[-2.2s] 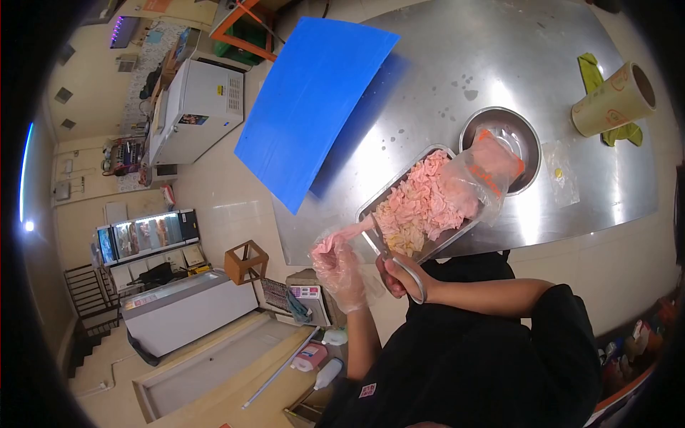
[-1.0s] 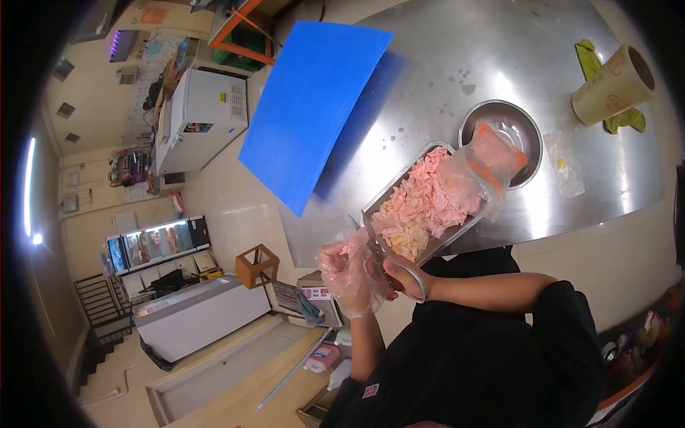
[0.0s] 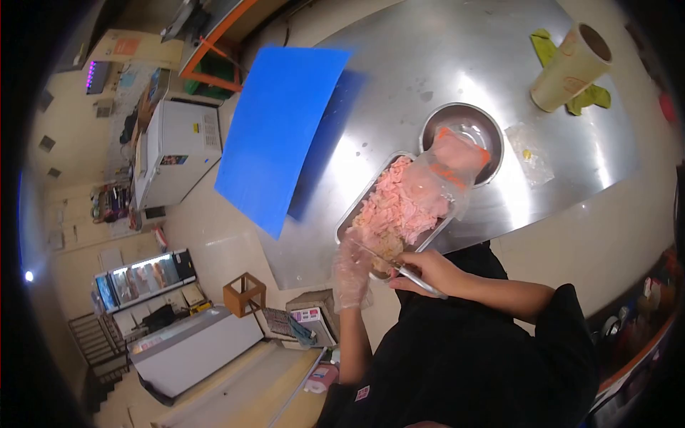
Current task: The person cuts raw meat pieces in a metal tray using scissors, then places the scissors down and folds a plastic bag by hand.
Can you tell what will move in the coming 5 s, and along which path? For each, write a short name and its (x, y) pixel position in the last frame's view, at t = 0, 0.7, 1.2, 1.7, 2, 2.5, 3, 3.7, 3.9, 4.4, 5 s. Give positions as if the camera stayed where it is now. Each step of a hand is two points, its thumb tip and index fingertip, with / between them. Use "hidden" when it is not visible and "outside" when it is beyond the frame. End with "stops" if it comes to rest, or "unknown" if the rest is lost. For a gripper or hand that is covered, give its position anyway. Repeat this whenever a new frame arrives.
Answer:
metal kitchen scissors: (398, 267) (568, 282) (556, 285) (520, 270) (425, 256) (373, 271) (390, 271) (372, 278) (369, 273) (369, 283) (369, 273)
clear plastic meat bag with orange print: (448, 168) (463, 159) (452, 159) (440, 163) stops
pink raw meat piece: hidden hidden hidden (445, 161) (390, 210) (336, 257) (360, 251) (333, 258) (335, 254) (334, 256) (349, 257)
left hand: (369, 255)/(359, 234) (495, 177)/(495, 167) (485, 174)/(477, 161) (425, 177)/(433, 167) (377, 228)/(379, 224) (329, 276)/(330, 269) (359, 257)/(362, 246) (322, 258)/(328, 255) (319, 260)/(325, 256) (325, 258)/(325, 252) (345, 259)/(344, 254)
right hand: (391, 288)/(397, 274) (554, 294)/(563, 276) (542, 299)/(550, 280) (503, 285)/(509, 261) (431, 269)/(414, 276) (370, 279)/(374, 288) (382, 285)/(388, 283) (375, 284)/(376, 295) (370, 278)/(374, 290) (373, 283)/(373, 301) (375, 277)/(381, 295)

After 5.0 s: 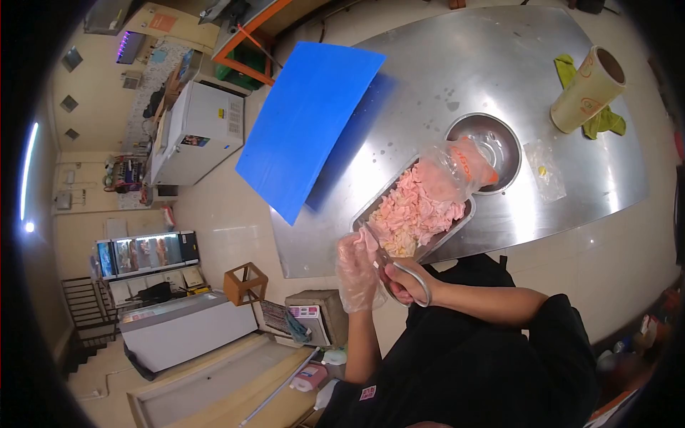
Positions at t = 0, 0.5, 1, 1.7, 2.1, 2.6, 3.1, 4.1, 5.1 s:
metal kitchen scissors: (384, 259) (395, 253) (398, 258) (382, 258) (385, 245) (376, 247) (376, 245) (383, 260) (375, 252)
pink raw meat piece: (366, 241) (357, 244) (345, 239) (348, 217) (361, 222) (353, 224) (356, 238) (359, 244) (357, 246)
left hand: (363, 241)/(362, 237) (352, 244)/(354, 243) (333, 238)/(337, 240) (342, 218)/(341, 221) (359, 230)/(357, 237) (354, 233)/(349, 241) (359, 241)/(355, 248) (353, 236)/(363, 235) (358, 243)/(367, 243)
right hand: (390, 262)/(392, 283) (390, 258)/(393, 270) (390, 266)/(399, 276) (389, 254)/(383, 276) (388, 242)/(386, 266) (385, 243)/(378, 269) (383, 245)/(382, 272) (385, 270)/(383, 278) (377, 253)/(381, 276)

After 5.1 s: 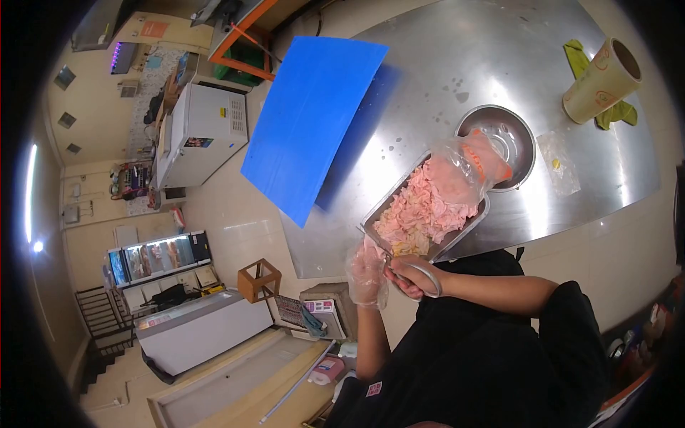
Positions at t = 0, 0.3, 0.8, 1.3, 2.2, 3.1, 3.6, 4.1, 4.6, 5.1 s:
metal kitchen scissors: (389, 259) (403, 240) (528, 236) (588, 255) (575, 246) (513, 247) (401, 249) (387, 264) (402, 261) (492, 272)
clear plastic meat bag with orange print: (471, 166) (471, 166) (471, 166) (489, 168) (487, 165) (477, 168) stops
pink raw meat piece: (370, 251) (384, 236) hidden hidden hidden hidden hidden hidden hidden hidden
pink raw meat piece: hidden hidden hidden hidden hidden (423, 189) (377, 228) (363, 252) (374, 257) hidden
left hand: (371, 248)/(380, 248) (394, 243)/(396, 245) (454, 186)/(456, 181) (498, 171)/(499, 169) (501, 173)/(496, 169) (423, 185)/(426, 190) (378, 228)/(378, 229) (366, 248)/(367, 255) (378, 254)/(377, 261) (427, 214)/(428, 198)
right hand: (391, 262)/(396, 282) (403, 250)/(407, 265) (521, 255)/(508, 253) (583, 265)/(565, 264) (570, 255)/(555, 260) (499, 255)/(505, 253) (405, 257)/(401, 273) (382, 278)/(388, 282) (394, 274)/(404, 280) (475, 285)/(486, 277)

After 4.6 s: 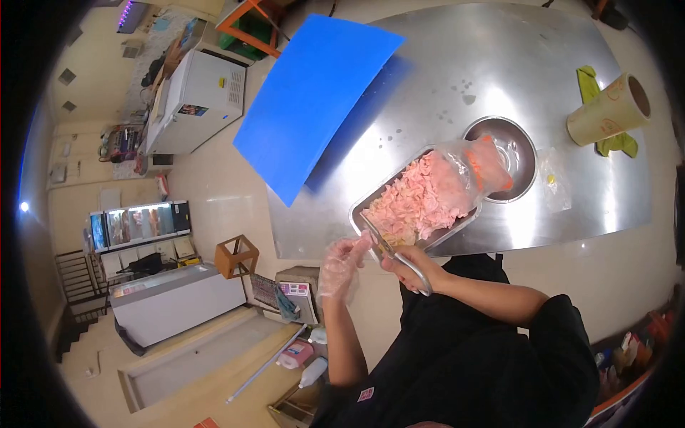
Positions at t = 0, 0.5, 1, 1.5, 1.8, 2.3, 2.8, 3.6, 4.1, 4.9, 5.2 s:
metal kitchen scissors: (391, 251) (478, 274) (542, 319) (586, 287) (567, 256) (396, 256) (350, 265) (356, 265) (384, 250) (389, 271) (391, 268)
clear plastic meat bag with orange print: (472, 171) (472, 171) (485, 161) (477, 159) (486, 171) stops
pink raw meat piece: hidden hidden hidden hidden (474, 184) (369, 229) (337, 246) (350, 242) (381, 228) (364, 231) (358, 242)
left hand: (366, 242)/(364, 249) (424, 207)/(426, 192) (503, 176)/(508, 167) (485, 171)/(494, 164) (471, 201)/(472, 186) (373, 249)/(365, 215) (329, 251)/(332, 246) (342, 247)/(348, 229) (376, 239)/(376, 221) (368, 249)/(363, 222) (359, 248)/(363, 240)
right hand: (381, 264)/(390, 271) (461, 285)/(471, 278) (529, 324)/(538, 316) (582, 288)/(588, 275) (559, 275)/(566, 257) (409, 267)/(390, 269) (349, 277)/(351, 277) (368, 265)/(353, 282) (399, 242)/(378, 263) (385, 286)/(391, 288) (384, 281)/(389, 281)

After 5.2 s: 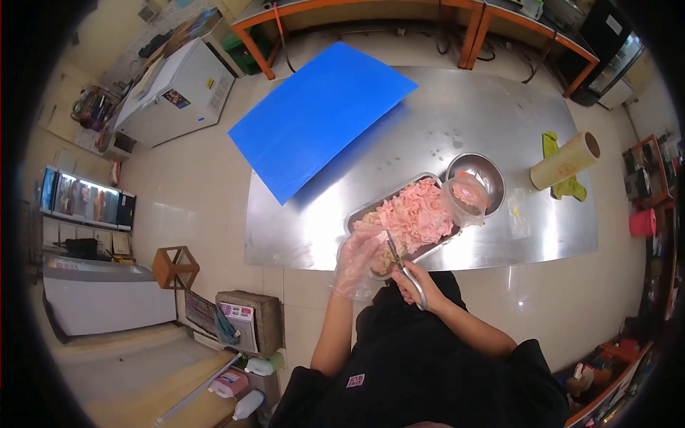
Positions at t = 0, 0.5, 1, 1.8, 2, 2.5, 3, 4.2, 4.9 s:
metal kitchen scissors: (399, 263) (390, 257) (387, 251) (408, 249) (442, 260) (510, 289) (512, 287) (418, 252) (420, 246)
clear plastic meat bag with orange print: (466, 198) (466, 198) (466, 198) (466, 198) (466, 198) (464, 191) (466, 184) (461, 186) (461, 186)
left hand: (376, 239)/(378, 233) (377, 239)/(371, 234) (377, 242)/(373, 232) (380, 240)/(379, 235) (397, 223)/(393, 219) (477, 198)/(477, 194) (476, 188)/(477, 186) (381, 216)/(378, 215) (374, 226)/(374, 214)
right hand: (393, 275)/(394, 278) (389, 264)/(386, 275) (391, 255)/(386, 270) (410, 250)/(404, 265) (438, 265)/(435, 275) (506, 293)/(493, 297) (506, 289)/(495, 293) (408, 262)/(411, 265) (410, 255)/(414, 260)

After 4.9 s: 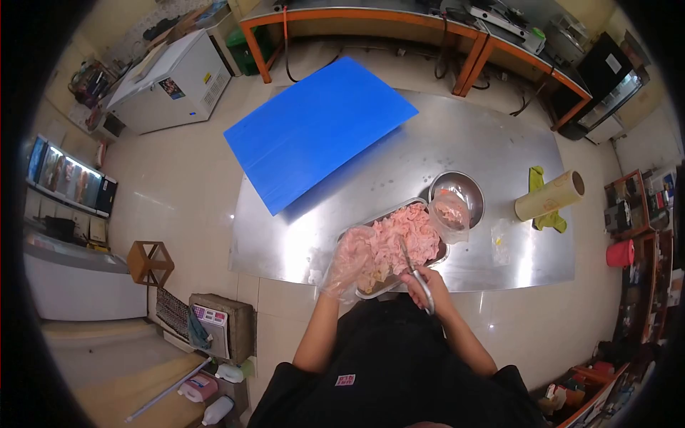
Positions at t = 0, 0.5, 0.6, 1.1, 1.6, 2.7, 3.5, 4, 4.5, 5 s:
metal kitchen scissors: (412, 269) (407, 277) (407, 277) (395, 277) (402, 276) (409, 261) (404, 255) (406, 261) (400, 279) (398, 276)
pink raw meat piece: (372, 238) (383, 249) (375, 237) (376, 242) (382, 235) (391, 236) (388, 242) (384, 237) (398, 247) (386, 262)
left hand: (370, 247)/(371, 236) (379, 245)/(377, 246) (365, 242)/(371, 240) (369, 230)/(371, 227) (371, 216)/(375, 220) (394, 246)/(382, 224) (387, 240)/(389, 244) (383, 231)/(385, 230) (402, 243)/(398, 219) (384, 246)/(387, 251)
right hand: (402, 277)/(404, 281) (399, 284)/(401, 292) (401, 282)/(400, 294) (395, 284)/(391, 294) (406, 283)/(393, 290) (421, 270)/(394, 273) (414, 253)/(396, 269) (406, 267)/(398, 276) (390, 288)/(384, 280) (405, 278)/(387, 288)

